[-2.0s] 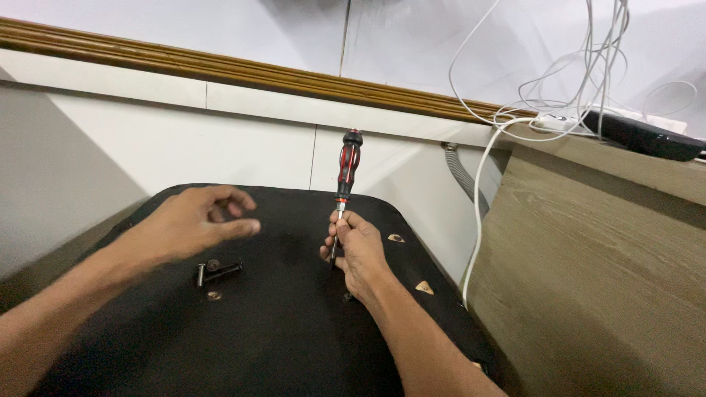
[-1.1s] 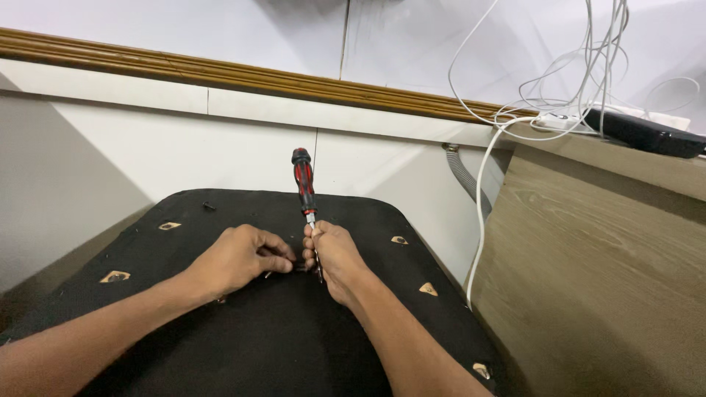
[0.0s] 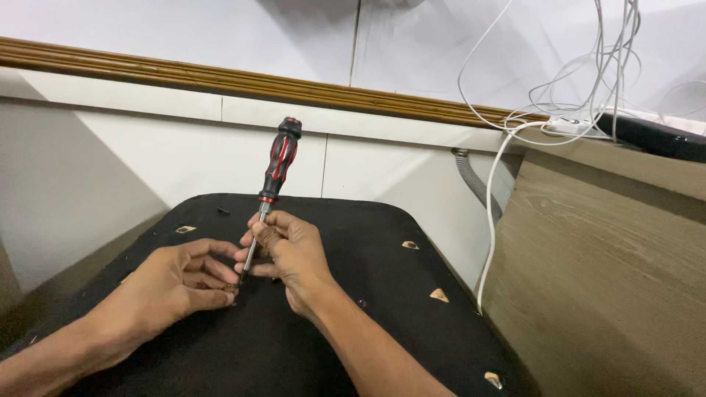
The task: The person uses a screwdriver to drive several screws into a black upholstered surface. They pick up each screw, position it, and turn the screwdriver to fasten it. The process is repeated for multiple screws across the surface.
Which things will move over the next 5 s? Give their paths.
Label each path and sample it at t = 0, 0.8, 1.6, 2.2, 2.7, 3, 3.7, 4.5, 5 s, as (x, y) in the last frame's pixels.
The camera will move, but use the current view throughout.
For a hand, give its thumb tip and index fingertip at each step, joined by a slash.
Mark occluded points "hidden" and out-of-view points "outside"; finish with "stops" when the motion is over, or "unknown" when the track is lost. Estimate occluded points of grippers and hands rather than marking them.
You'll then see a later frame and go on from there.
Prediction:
red and black screwdriver: (270, 190) (248, 186) (247, 186) (237, 186) (240, 186) (232, 184) (229, 188) (237, 188) (228, 189)
left hand: (233, 297)/(236, 265) (237, 299)/(245, 262) (249, 267)/(240, 276) (241, 269)/(248, 281) (238, 269)/(244, 275) (243, 265)/(255, 276) (242, 268)/(249, 273) (246, 269)/(255, 277) (240, 270)/(245, 281)
right hand: (255, 220)/(247, 224) (235, 230)/(237, 231) (228, 234)/(239, 239) (224, 233)/(231, 234) (220, 233)/(238, 236) (229, 227)/(225, 221) (221, 231)/(219, 226) (227, 233)/(223, 231) (227, 234)/(219, 231)

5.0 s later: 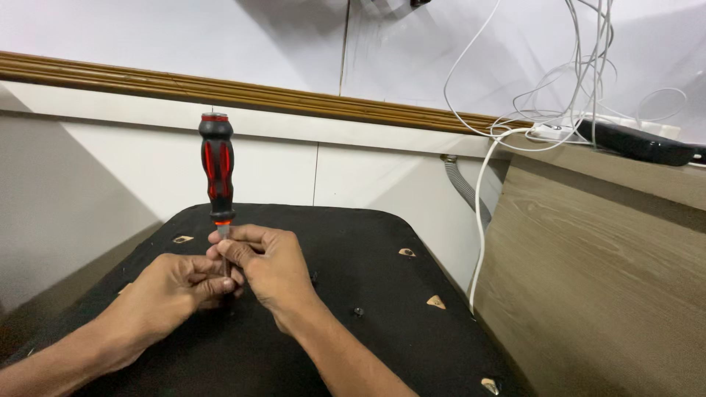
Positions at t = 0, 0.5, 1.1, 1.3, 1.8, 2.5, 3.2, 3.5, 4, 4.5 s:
right hand: (220, 244)/(212, 241) (217, 244)/(213, 243) (219, 246)/(219, 248) (222, 244)/(225, 243) (218, 244)/(224, 247) (222, 244)/(215, 245) (222, 247)/(228, 247) (222, 242)/(220, 245) stops

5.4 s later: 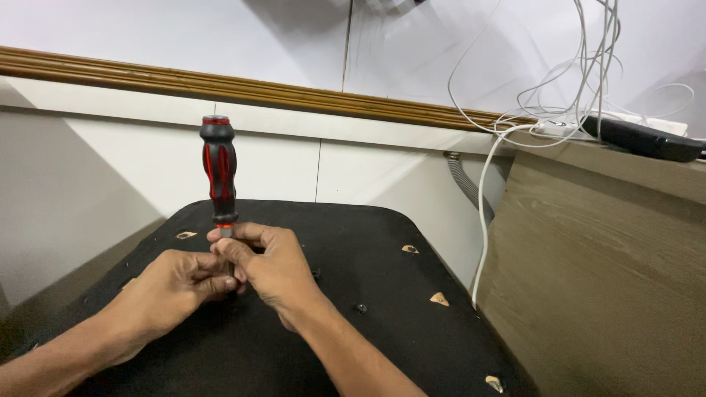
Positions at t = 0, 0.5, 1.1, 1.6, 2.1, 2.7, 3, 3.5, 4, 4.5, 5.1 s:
red and black screwdriver: (223, 200) (225, 200) (239, 202) (234, 204) (230, 203) (233, 204) (228, 204) (231, 205) (226, 205) (231, 205) (243, 207)
left hand: (236, 280)/(243, 285) (238, 281)/(242, 286) (241, 283)/(248, 287) (240, 282)/(243, 287) (238, 284)/(239, 282) (235, 285)/(234, 288) (238, 283)/(238, 284) (239, 280)/(238, 285) (237, 284)/(235, 282) (244, 284)/(248, 298) (239, 281)/(239, 293)
right hand: (218, 245)/(214, 241) (221, 244)/(216, 241) (222, 246)/(223, 246) (225, 246)/(229, 250) (221, 244)/(226, 245) (217, 246)/(226, 248) (223, 247)/(228, 246) (221, 245)/(230, 242) (218, 251)/(225, 248) (220, 217)/(218, 215) (223, 224)/(245, 224)

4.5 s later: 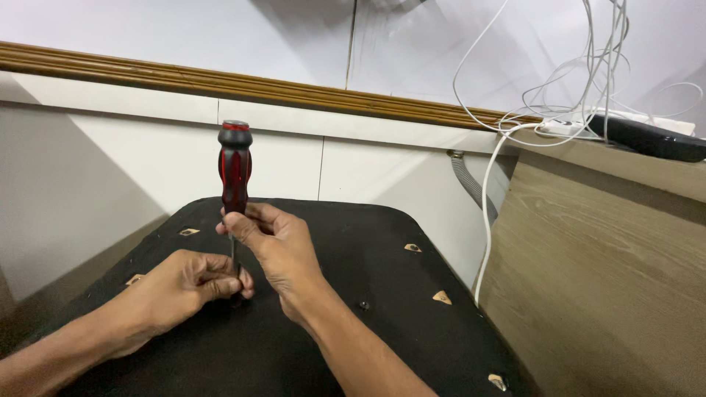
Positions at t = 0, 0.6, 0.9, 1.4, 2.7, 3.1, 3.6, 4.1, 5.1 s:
red and black screwdriver: (235, 203) (247, 204) (236, 203) (232, 202) (232, 201) (230, 202) (228, 200) (232, 203) (219, 212)
left hand: (247, 281)/(251, 296) (242, 279)/(243, 291) (242, 277)/(246, 285) (242, 269)/(247, 287) (240, 259)/(247, 281) (238, 259)/(245, 286) (239, 255)/(244, 288) (230, 265)/(234, 290) (219, 286)/(224, 308)
right hand: (225, 214)/(222, 212) (227, 222)/(249, 222) (227, 219)/(235, 214) (222, 214)/(221, 215) (237, 209)/(216, 220) (232, 207)/(207, 211) (227, 210)/(207, 220) (234, 216)/(215, 218) (215, 229)/(197, 230)

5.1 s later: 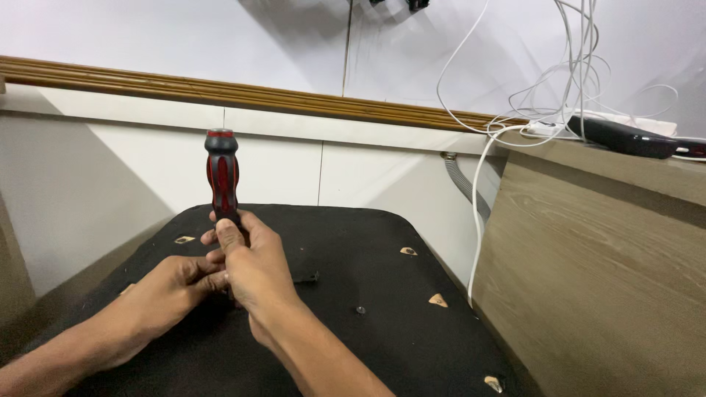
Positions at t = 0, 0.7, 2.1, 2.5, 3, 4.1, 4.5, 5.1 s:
red and black screwdriver: (225, 210) (233, 210) (278, 247) (288, 241) (254, 269) (309, 188) (311, 185) (297, 152)
long silver bolt: hidden hidden (272, 282) (272, 282) (250, 303) (260, 253) stops
long black bolt: (304, 279) (304, 279) (304, 279) (304, 279) (278, 295) (292, 255) stops
long black bolt: hidden hidden hidden (291, 277) (271, 301) (270, 254) stops
short black screw: hidden (215, 208) hidden hidden hidden hidden hidden (264, 206)
left hand: (226, 278)/(230, 298) (238, 279)/(232, 289) (227, 236)/(234, 226) (245, 242)/(259, 233) (246, 237)/(257, 225) (257, 201)/(265, 192) stops
right hand: (222, 224)/(206, 225) (227, 213)/(214, 223) (276, 235)/(266, 251) (292, 233)/(271, 251) (261, 260)/(245, 298) (294, 185)/(294, 191) (294, 187)/(296, 186) (281, 162)/(287, 156)

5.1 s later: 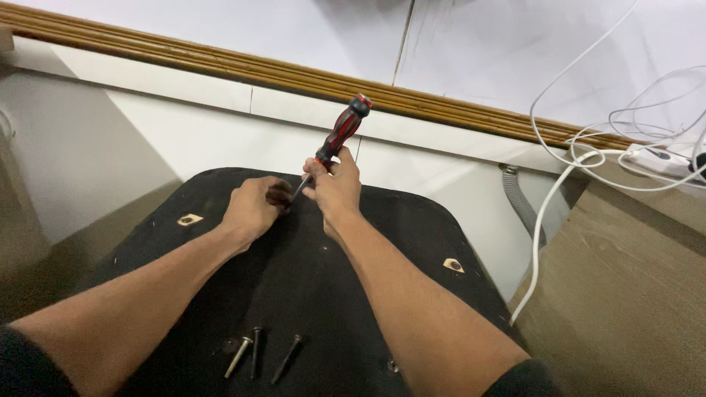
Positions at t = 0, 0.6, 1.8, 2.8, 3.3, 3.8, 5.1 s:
red and black screwdriver: (329, 151) (320, 144) (353, 160) (345, 156) (330, 165) (317, 157) (301, 159)
short black screw: (285, 207) hidden (308, 214) (300, 208) (290, 220) (290, 221) (295, 223)
left hand: (279, 207)/(290, 189) (299, 212)/(293, 206) (288, 210)/(304, 199) (293, 210)/(295, 198) (286, 218)/(288, 209) (284, 225)/(290, 214) (296, 220)/(300, 217)
right hand: (309, 162)/(317, 154) (299, 160)/(313, 152) (328, 177)/(327, 181) (320, 174)/(319, 176) (307, 181)/(309, 182) (295, 176)/(301, 181) (293, 189)/(289, 193)

